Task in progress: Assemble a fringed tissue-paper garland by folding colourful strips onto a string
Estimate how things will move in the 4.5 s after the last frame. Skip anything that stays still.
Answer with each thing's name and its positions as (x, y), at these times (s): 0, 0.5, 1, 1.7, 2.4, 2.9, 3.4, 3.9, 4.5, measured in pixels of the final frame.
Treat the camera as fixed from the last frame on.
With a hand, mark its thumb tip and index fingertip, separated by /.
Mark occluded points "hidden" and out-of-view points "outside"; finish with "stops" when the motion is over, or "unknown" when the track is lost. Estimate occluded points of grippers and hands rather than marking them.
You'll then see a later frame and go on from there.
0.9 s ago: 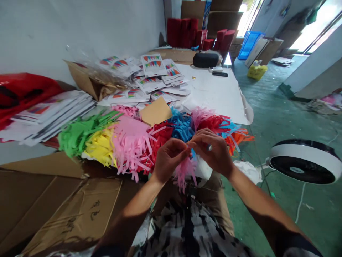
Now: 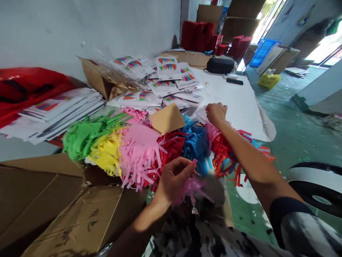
pink tissue-paper tassel: (191, 187) (203, 197) (209, 201) (222, 209) (231, 221) (235, 215) (237, 208) (235, 206) (234, 207)
left hand: (198, 165)/(194, 169) (209, 174)/(205, 176) (222, 189)/(218, 190) (235, 199)/(232, 200) (241, 213)/(244, 214) (243, 210)/(244, 211) (245, 206)/(244, 207) (250, 207)/(243, 200) (247, 202)/(240, 201)
right hand: (209, 111)/(206, 111) (215, 173)/(211, 170) (226, 188)/(224, 185) (238, 199)/(239, 194) (247, 213)/(248, 211) (250, 213)/(249, 209) (248, 206)/(244, 200) (252, 199)/(248, 199) (249, 201)/(246, 202)

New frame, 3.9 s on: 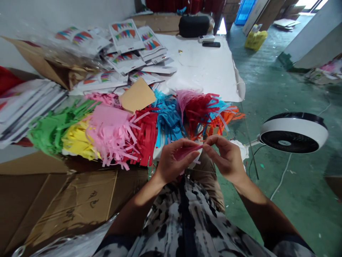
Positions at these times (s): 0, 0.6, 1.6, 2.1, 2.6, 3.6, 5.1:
pink tissue-paper tassel: (184, 153) (183, 154) (188, 164) (192, 144) (188, 126) (182, 98) (182, 98)
stack of yellow fringed tissue sheets: (79, 140) (79, 140) (79, 140) (79, 140) (79, 140) (80, 132) (79, 127)
left hand: (200, 153)/(198, 149) (200, 150)/(197, 152) (203, 151)/(202, 156) (183, 151)/(183, 161) (79, 144)/(83, 140) (75, 136)/(81, 133) (91, 135)/(89, 132)
right hand: (204, 147)/(204, 148) (202, 149)/(202, 151) (204, 150)/(205, 153) (192, 145)/(192, 148) unknown

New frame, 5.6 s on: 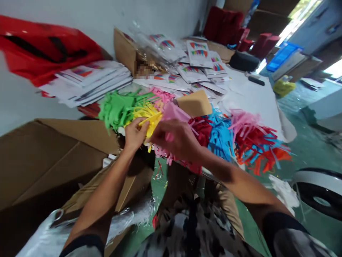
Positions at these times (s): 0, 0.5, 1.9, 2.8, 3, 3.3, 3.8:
yellow fringed tissue-paper strip: hidden hidden (143, 128) (145, 128) (143, 125) (145, 119) (145, 121)
stack of yellow fringed tissue sheets: (148, 116) (144, 121) (140, 124) (140, 125) (142, 131) (144, 132) (141, 130)
left hand: (148, 122)/(148, 122) (144, 125)/(137, 115) (142, 124)/(140, 126) (137, 124)/(139, 120) (137, 122)/(138, 118) (137, 123)/(137, 118) (139, 123)/(136, 112)
right hand: (147, 141)/(150, 144) (152, 118)/(154, 122) (144, 121)/(139, 121) (145, 115)/(142, 120) (145, 110)/(144, 115) (148, 101)/(145, 104) (148, 107)/(147, 111)

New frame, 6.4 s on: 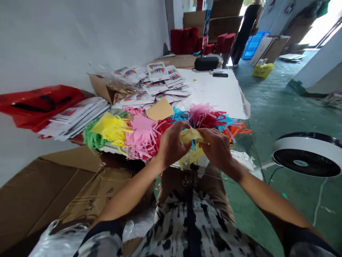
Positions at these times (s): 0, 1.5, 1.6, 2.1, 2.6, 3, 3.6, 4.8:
yellow fringed tissue-paper strip: (191, 141) (189, 158) (190, 157) (191, 156) (191, 158) (191, 156) (199, 158) (197, 164)
left hand: (188, 139)/(191, 128) (190, 169)/(190, 162) (190, 167)/(191, 163) (182, 158)/(183, 160) (182, 150)/(179, 154) (184, 150)/(183, 146) (195, 174)/(199, 163) (188, 169)/(192, 167)
right hand: (202, 141)/(194, 132) (204, 170)/(199, 164) (202, 168)/(199, 161) (204, 159)/(204, 164) (202, 156)/(206, 160) (202, 155)/(204, 160) (216, 167)/(210, 157) (205, 174)/(201, 166)

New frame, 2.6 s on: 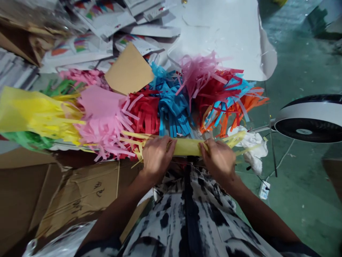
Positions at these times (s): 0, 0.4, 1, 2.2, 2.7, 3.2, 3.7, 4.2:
yellow fringed tissue-paper strip: (187, 147) (188, 146) (198, 148) (195, 156) (194, 154) (193, 152) (196, 147) (193, 150)
left hand: (174, 140)/(170, 144) (176, 139)/(176, 134) (194, 169)/(199, 155) (184, 164)/(190, 161) (183, 153)/(179, 155) (181, 148)/(175, 151) (185, 161)/(194, 156) (185, 168)/(191, 159)
right hand: (202, 143)/(206, 147) (201, 143)/(204, 148) (225, 166)/(217, 154) (207, 166)/(202, 158) (208, 155)/(209, 156) (207, 151)/(212, 153) (196, 168)/(193, 154) (196, 170)/(194, 153)

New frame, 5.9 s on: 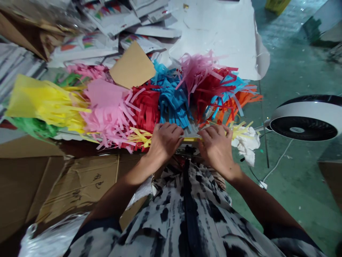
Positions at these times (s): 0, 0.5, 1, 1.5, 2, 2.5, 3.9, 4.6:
yellow fringed tissue-paper strip: (190, 139) (185, 140) (193, 140) (191, 138) (190, 138) (192, 139) (185, 148) (184, 144)
left hand: (184, 137)/(182, 136) (162, 141)/(169, 140) (186, 140)/(187, 140) (189, 139)/(187, 139) (181, 136)/(177, 135) (184, 147)/(190, 142) (189, 150)/(185, 148) (191, 117)/(187, 122)
right hand: (200, 139)/(197, 136) (209, 146)/(202, 142) (200, 142)/(199, 142) (197, 139)/(196, 140) (202, 137)/(201, 137) (201, 145)/(192, 140) (197, 138)/(191, 139) (187, 101)/(187, 107)

